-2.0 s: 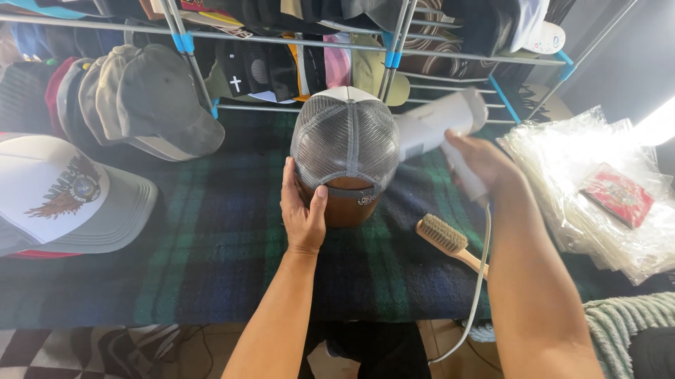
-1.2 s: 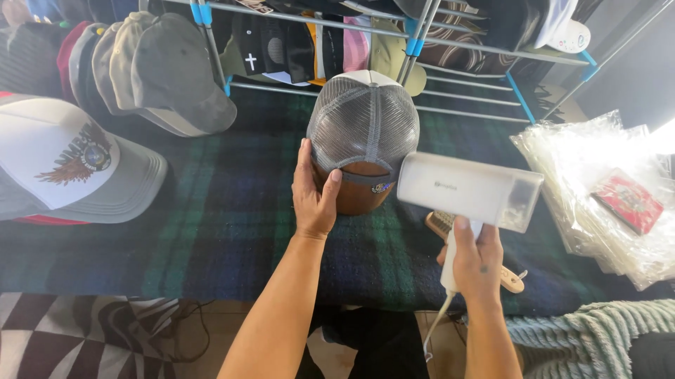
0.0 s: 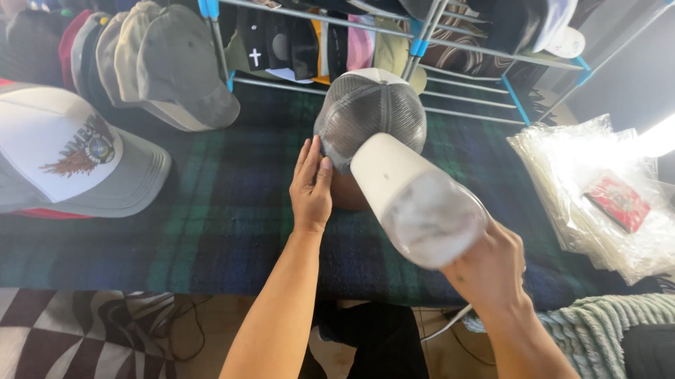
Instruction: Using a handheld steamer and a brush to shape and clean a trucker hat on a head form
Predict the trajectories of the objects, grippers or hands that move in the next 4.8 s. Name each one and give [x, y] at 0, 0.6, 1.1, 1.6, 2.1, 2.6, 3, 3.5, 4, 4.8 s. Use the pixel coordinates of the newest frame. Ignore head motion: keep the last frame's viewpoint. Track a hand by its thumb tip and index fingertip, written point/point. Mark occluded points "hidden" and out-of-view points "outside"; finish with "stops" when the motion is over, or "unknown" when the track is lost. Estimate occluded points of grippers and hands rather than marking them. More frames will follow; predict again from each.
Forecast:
white handheld steamer: [416, 198] [464, 65] [481, 126] [520, 186] [355, 62] [359, 27] [310, 56] [250, 133] [254, 152] [251, 183]
left hand: [327, 162]/[318, 140] [327, 163]/[319, 142] [326, 161]/[316, 139] [443, 264]/[417, 209] [346, 118]/[323, 91] [333, 79]/[311, 68] [286, 96]/[276, 100] [254, 162]/[243, 169] [248, 161]/[251, 188] [367, 139]/[327, 121]
right hand: [450, 241]/[450, 239] [453, 109]/[462, 82] [478, 143]/[470, 161] [448, 221]/[480, 203] [428, 127]/[439, 108] [439, 125]/[428, 105] [440, 127]/[429, 106] [437, 126]/[420, 118] [419, 127]/[410, 122] [430, 116]/[427, 106]

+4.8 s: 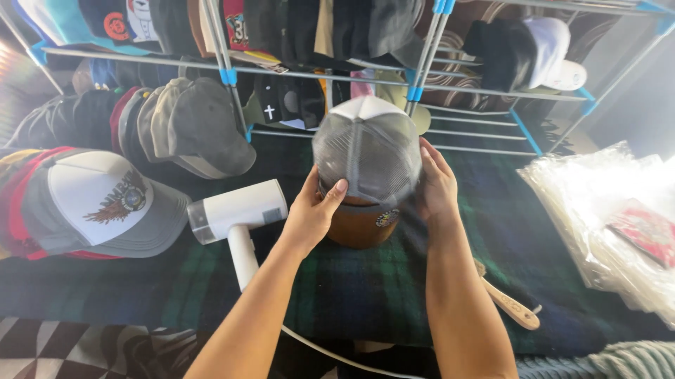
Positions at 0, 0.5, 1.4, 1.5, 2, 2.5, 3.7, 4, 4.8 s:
white handheld steamer: [239, 213] [239, 213] [239, 213] [239, 213] [239, 213] [239, 213] [238, 213] [239, 212] [223, 167]
gray and white trucker hat with winged logo: [367, 152] [430, 83] [371, 101] [371, 123] [375, 184] [372, 192] stops
left hand: [354, 177]/[323, 161] [277, 153]/[235, 120] [336, 139]/[354, 117] [331, 155]/[351, 135] [322, 228]/[347, 211] [327, 140]/[330, 134] [237, 229]/[230, 236] [268, 235]/[233, 243] [245, 212]/[218, 208]
right hand: [424, 150]/[421, 141] [433, 154]/[471, 139] [437, 139]/[425, 120] [432, 158]/[422, 141] [423, 245]/[411, 232] [432, 157]/[418, 150] [436, 172]/[422, 155] [426, 174]/[416, 156] [425, 175]/[418, 154]

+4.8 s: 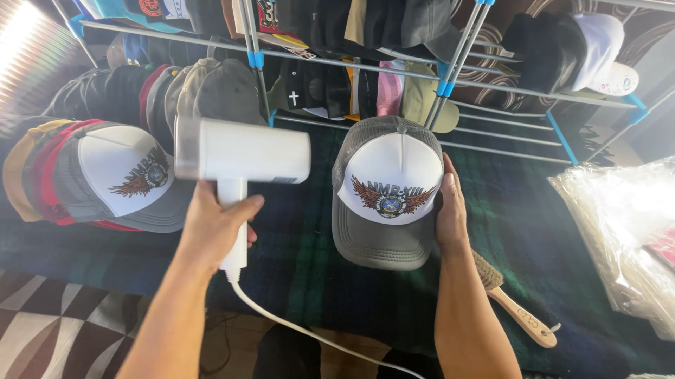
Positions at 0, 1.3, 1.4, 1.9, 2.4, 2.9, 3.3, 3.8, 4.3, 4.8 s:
white handheld steamer: [243, 154] [366, 211] [362, 219] [346, 235] [322, 238] [268, 151] [395, 100] [425, 107] [347, 242] [304, 226]
left hand: [261, 200]/[235, 194] [320, 229]/[322, 205] [324, 238]/[322, 217] [307, 244]/[317, 225] [292, 246]/[292, 225] [279, 197]/[244, 207] [372, 127]/[360, 105] [361, 144]/[365, 121] [302, 233]/[311, 223] [276, 214]/[273, 207]
right hand: [446, 177]/[440, 155] [444, 165]/[435, 142] [445, 164]/[436, 141] [444, 163]/[434, 140] [443, 163]/[433, 140] [443, 165]/[433, 139] [446, 158]/[435, 139] [446, 167]/[437, 148] [444, 164]/[433, 140] [441, 163]/[432, 139]

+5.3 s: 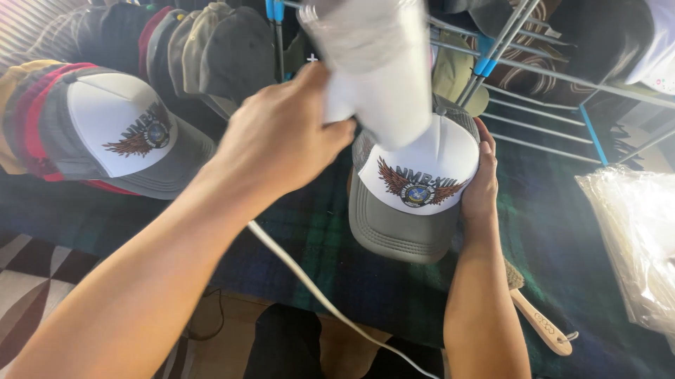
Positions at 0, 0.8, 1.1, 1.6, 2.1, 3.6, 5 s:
white handheld steamer: [374, 65] [303, 144] [278, 156] [570, 223] [527, 102] [505, 248] [492, 248]
left hand: [351, 123]/[332, 79] [303, 180]/[289, 181] [297, 201]/[273, 197] [489, 320]/[497, 259] [379, 234]/[372, 210] [371, 233]/[378, 220] [371, 235]/[375, 221]
right hand: [485, 144]/[474, 120] [486, 151]/[474, 122] [542, 167]/[500, 168] [502, 255]/[503, 247] [511, 181]/[511, 165] [473, 280]/[476, 302] [513, 268]/[523, 244]

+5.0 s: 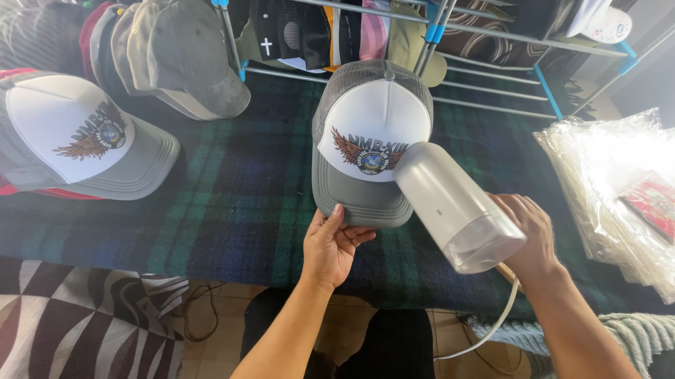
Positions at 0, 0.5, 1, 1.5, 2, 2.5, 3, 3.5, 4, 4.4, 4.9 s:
white handheld steamer: [456, 206] [495, 172] [501, 60] [495, 133] [493, 178] [496, 139] [514, 125] [500, 57] [530, 149] [477, 179] [389, 184]
gray and white trucker hat with winged logo: [371, 143] [371, 143] [371, 143] [371, 143] [371, 144] [372, 144] [372, 143] [373, 142] [372, 140] [373, 140] [367, 129]
left hand: [339, 207]/[343, 194] [336, 208]/[342, 195] [337, 210]/[341, 192] [337, 208]/[343, 193] [336, 208]/[341, 196] [338, 208]/[343, 193] [336, 207]/[341, 194] [338, 205]/[344, 190] [325, 204]/[343, 187] [326, 201]/[343, 184] [293, 211]/[340, 180]
right hand: [477, 222]/[483, 198] [481, 208]/[497, 217] [495, 97]/[500, 100] [495, 157]/[486, 162] [482, 207]/[481, 211] [488, 164]/[478, 174] [507, 148]/[499, 160] [503, 90]/[501, 107] [527, 189]/[526, 193] [486, 220]/[496, 213] [400, 228]/[410, 202]

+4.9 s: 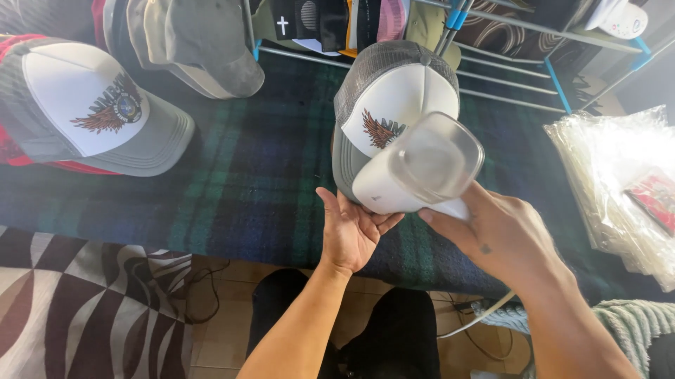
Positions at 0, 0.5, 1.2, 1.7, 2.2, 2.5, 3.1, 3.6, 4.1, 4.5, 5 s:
white handheld steamer: [417, 168] [309, 117] [519, 162] [481, 181] [404, 152] [346, 112] [443, 131] [488, 176] [394, 145] [312, 117] [505, 152]
gray and white trucker hat with winged logo: [390, 114] [400, 104] [396, 123] [396, 123] [388, 98] [413, 103] [384, 117] [396, 125] [398, 90] [404, 109] [389, 120]
left hand: [316, 193]/[360, 164] [318, 193]/[362, 166] [373, 195]/[373, 173] [338, 184]/[377, 170] [390, 202]/[374, 177] [387, 201]/[374, 175] [346, 185]/[372, 169] [344, 185]/[377, 172] [341, 196]/[376, 172] [384, 200]/[374, 171] [389, 203]/[389, 181]
right hand: [428, 212]/[435, 188] [336, 159]/[354, 129] [529, 206]/[543, 212] [493, 222]/[499, 201] [419, 198]/[421, 159] [365, 162]/[385, 128] [454, 183]/[457, 152] [500, 215]/[507, 208] [410, 192]/[411, 157] [341, 165]/[350, 131] [487, 198]/[498, 212]

